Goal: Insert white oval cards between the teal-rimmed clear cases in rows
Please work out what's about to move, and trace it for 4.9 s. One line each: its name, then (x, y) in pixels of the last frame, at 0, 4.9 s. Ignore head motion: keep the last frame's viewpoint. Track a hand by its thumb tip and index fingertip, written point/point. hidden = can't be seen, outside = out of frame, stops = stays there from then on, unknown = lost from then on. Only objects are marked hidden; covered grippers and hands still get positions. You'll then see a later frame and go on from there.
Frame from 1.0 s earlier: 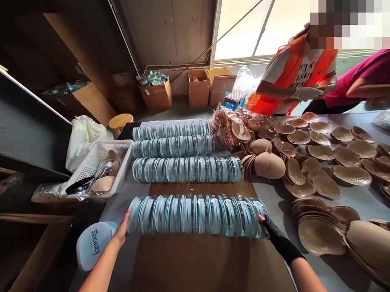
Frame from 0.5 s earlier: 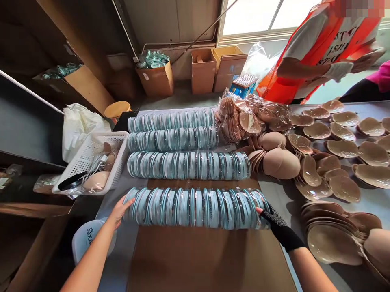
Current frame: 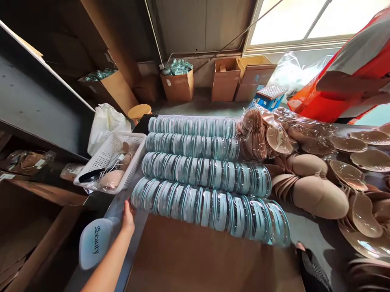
brown cardboard sheet: (210, 255) outside
right hand: (296, 242)/(292, 242) outside

